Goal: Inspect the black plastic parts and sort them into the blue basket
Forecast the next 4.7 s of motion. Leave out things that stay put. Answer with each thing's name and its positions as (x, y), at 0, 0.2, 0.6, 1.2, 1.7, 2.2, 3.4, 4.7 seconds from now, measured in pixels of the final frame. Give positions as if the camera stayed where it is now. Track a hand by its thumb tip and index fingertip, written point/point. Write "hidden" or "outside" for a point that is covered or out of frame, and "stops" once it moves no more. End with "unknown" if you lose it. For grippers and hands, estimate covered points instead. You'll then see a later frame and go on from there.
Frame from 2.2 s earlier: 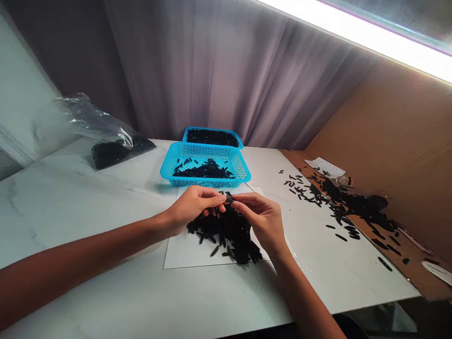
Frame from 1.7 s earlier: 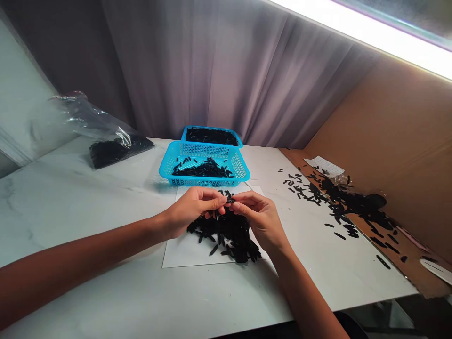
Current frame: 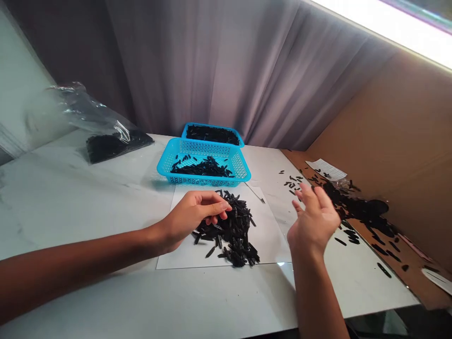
left hand: (231, 204)/(228, 213) (232, 206)/(230, 214) (202, 164)/(206, 167) (223, 201)/(231, 192) (225, 201)/(225, 192) (225, 200)/(226, 204) (228, 201)/(227, 203) (196, 168)/(195, 158)
right hand: (302, 184)/(309, 180) (260, 188)/(256, 182) (234, 199)/(230, 193) (222, 207)/(221, 192) (228, 202)/(225, 200) (229, 201)/(229, 198) (233, 204)/(230, 205) (229, 204)/(226, 196)

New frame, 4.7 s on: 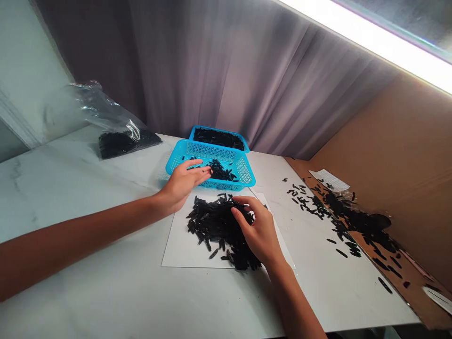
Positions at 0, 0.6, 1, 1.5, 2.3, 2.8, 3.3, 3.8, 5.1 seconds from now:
pile of black plastic parts: (220, 227) (220, 227) (220, 227) (220, 227) (220, 227) (224, 229) (238, 234) (235, 241) (225, 239)
left hand: (204, 171)/(204, 161) (230, 197)/(233, 185) (231, 205)/(237, 201) (231, 206)/(235, 204) (221, 195)/(224, 181) (196, 251)/(229, 195) (229, 254)/(245, 201) (246, 230)/(246, 222) (237, 182)/(250, 191)
right hand: (235, 208)/(232, 200) (234, 207)/(230, 202) (236, 209)/(232, 209) (239, 207)/(236, 211) (235, 209)/(237, 200) (226, 212)/(228, 194) (260, 192)/(246, 185) (271, 191)/(254, 189) (257, 194)/(256, 198)

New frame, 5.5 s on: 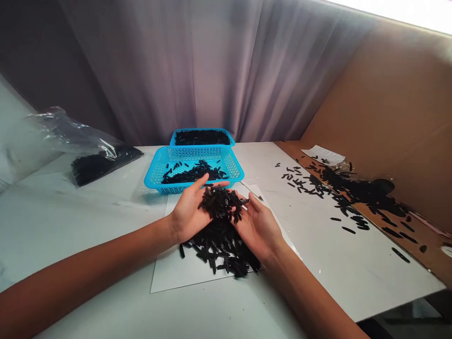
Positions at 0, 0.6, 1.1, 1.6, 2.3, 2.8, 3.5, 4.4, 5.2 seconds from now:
handful of black plastic parts: (221, 203) (225, 199) (232, 201) (235, 201) (235, 202) (236, 203) stops
left hand: (210, 176)/(231, 181) (204, 174)/(233, 180) (225, 189)/(230, 182) (226, 196)/(231, 188) (226, 203)/(230, 196) (226, 206)/(229, 199) (225, 207)/(225, 193) (226, 205)/(234, 197) (229, 203)/(234, 201)
right hand: (246, 194)/(238, 192) (243, 180)/(232, 183) (240, 190)/(230, 188) (240, 192)/(230, 192) (236, 193)/(225, 195) (234, 196)/(228, 202) (233, 197)/(232, 206) (233, 196)/(230, 207) (232, 196)/(232, 212)

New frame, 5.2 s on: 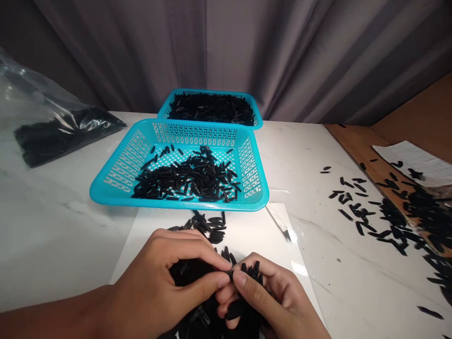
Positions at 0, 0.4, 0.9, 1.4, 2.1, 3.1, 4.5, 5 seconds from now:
handful of black plastic parts: (244, 282) (243, 280) (244, 286) (241, 302) (246, 288) (246, 290) (245, 300) (246, 296)
left hand: (226, 267)/(236, 273) (222, 266)/(233, 255) (215, 253)/(226, 261) (222, 281)/(245, 282) (221, 269)/(231, 267) (225, 263)/(233, 269) (185, 333)/(240, 327) (183, 321)/(231, 337)
right hand: (234, 266)/(228, 287) (234, 264)/(227, 280) (230, 269)/(221, 273) (222, 304)/(202, 308) (229, 272)/(223, 287) (223, 284)/(228, 288) (238, 275)/(224, 286) (237, 277)/(231, 286)

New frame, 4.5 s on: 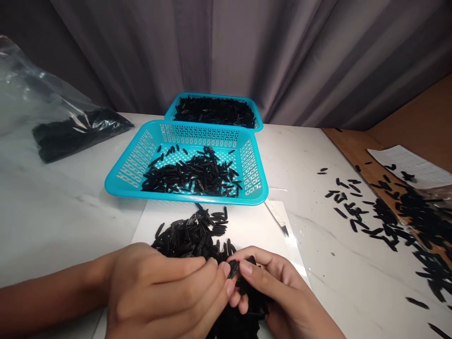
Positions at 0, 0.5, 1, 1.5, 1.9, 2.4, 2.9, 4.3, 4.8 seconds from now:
handful of black plastic parts: (246, 277) (246, 276) (251, 277) (244, 293) (236, 294) (238, 275) (234, 257) (234, 263) (234, 259)
left hand: (193, 305)/(242, 294) (189, 300)/(233, 310) (192, 205)/(212, 190) (224, 260)/(241, 269) (220, 273)/(232, 272) (225, 266)/(229, 267) (229, 249)/(231, 250) (232, 264)/(234, 266) (231, 259)/(228, 243)
right hand: (240, 256)/(227, 268) (238, 258)/(233, 268) (252, 236)/(229, 241) (246, 257)/(220, 248) (224, 285)/(204, 250) (226, 273)/(223, 263) (235, 258)/(232, 258) (239, 251)/(231, 264) (239, 251)/(234, 261)

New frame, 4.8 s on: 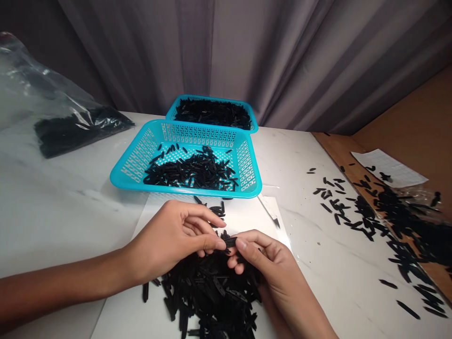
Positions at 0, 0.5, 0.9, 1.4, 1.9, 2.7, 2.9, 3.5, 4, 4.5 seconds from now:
handful of black plastic parts: (231, 243) (232, 238) (230, 239) (228, 240) (226, 241) (225, 247) (226, 248) (229, 250) (230, 258) (227, 244)
left hand: (228, 243)/(226, 231) (227, 239)/(224, 226) (225, 237)/(224, 224) (227, 238)/(223, 224) (230, 240)/(225, 225) (226, 248)/(230, 222) (227, 250)/(229, 233) (232, 243)/(232, 240) (235, 255)/(237, 257) (231, 238)/(228, 240)
right hand: (235, 235)/(231, 245) (238, 234)/(232, 241) (234, 236)/(231, 243) (230, 239)/(227, 247) (226, 244)/(223, 254) (216, 254)/(218, 264) (213, 257)/(216, 266) (216, 262)/(216, 273) (214, 266)/(215, 279) (228, 243)/(225, 250)

